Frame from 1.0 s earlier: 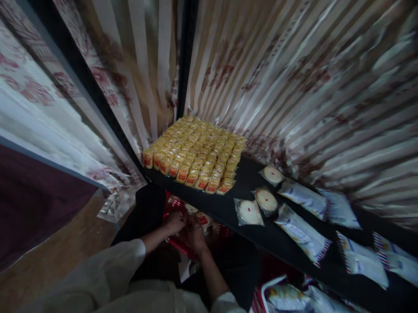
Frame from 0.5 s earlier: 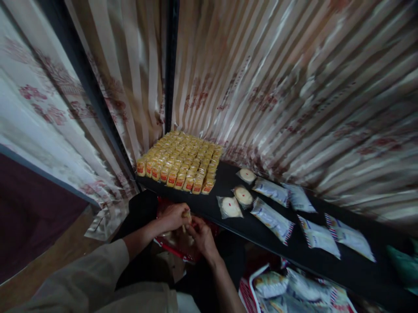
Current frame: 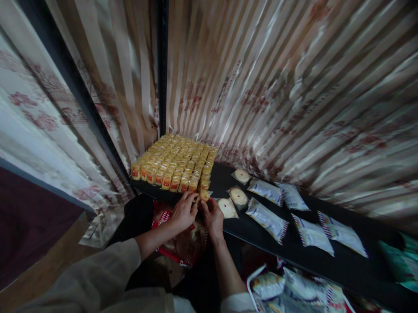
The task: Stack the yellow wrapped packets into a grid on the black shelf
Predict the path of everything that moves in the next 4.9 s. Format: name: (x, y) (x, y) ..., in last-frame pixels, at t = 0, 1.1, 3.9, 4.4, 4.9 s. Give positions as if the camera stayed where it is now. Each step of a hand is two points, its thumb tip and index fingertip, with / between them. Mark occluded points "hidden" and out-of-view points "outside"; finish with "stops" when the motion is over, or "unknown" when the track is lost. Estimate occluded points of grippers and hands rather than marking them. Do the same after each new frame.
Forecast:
right hand: (203, 200)/(204, 198) (203, 195)/(207, 189) unknown

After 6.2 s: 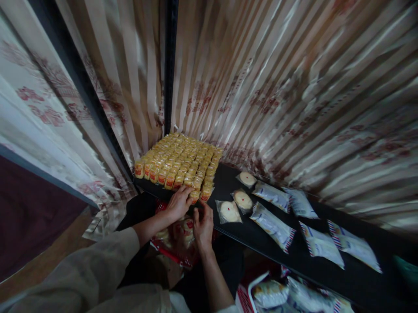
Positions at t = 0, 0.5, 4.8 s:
left hand: (191, 199)/(197, 191) (190, 194)/(192, 188) (169, 228)/(175, 219)
right hand: (198, 209)/(201, 201) (205, 203)/(209, 196) unknown

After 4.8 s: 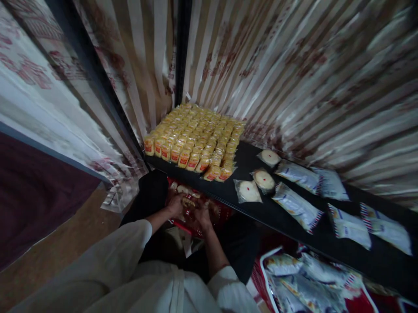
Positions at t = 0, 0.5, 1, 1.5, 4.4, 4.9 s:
yellow wrapped packet: (189, 203) (190, 203) (190, 197) (192, 191) (200, 168) (200, 168)
left hand: (182, 205)/(188, 196) (183, 208)/(185, 196) (183, 195)/(184, 201) (182, 196)/(184, 192) unknown

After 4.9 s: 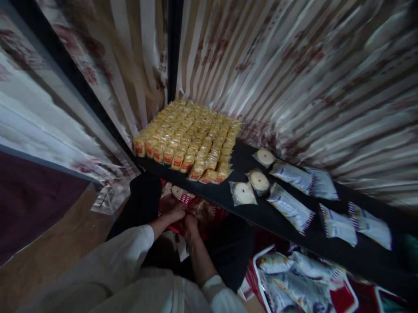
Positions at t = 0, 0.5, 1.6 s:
yellow wrapped packet: hidden (178, 206) (184, 168)
left hand: (186, 210)/(188, 211) (177, 208)/(182, 196) (178, 173)/(180, 165)
right hand: (183, 212)/(180, 209) (183, 212)/(184, 202) (194, 190)/(192, 181)

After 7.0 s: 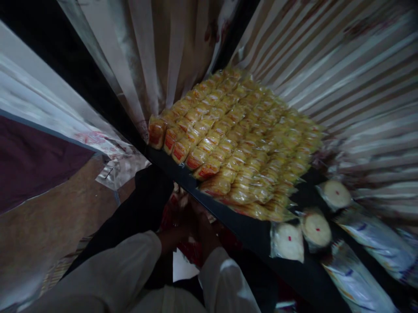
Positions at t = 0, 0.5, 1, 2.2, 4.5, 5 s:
yellow wrapped packet: hidden (200, 211) (194, 229) (193, 178) (198, 175) (198, 175)

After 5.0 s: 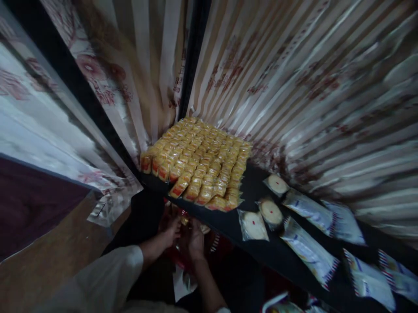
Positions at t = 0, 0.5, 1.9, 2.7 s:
yellow wrapped packet: (184, 221) (171, 235) (166, 182) (168, 182)
left hand: (180, 217)/(182, 222) (170, 243)/(172, 233) (166, 190)/(164, 177) (166, 188)/(166, 179)
right hand: (189, 226)/(186, 220) (182, 246)/(181, 232) (174, 213)/(173, 194) (176, 212)/(175, 193)

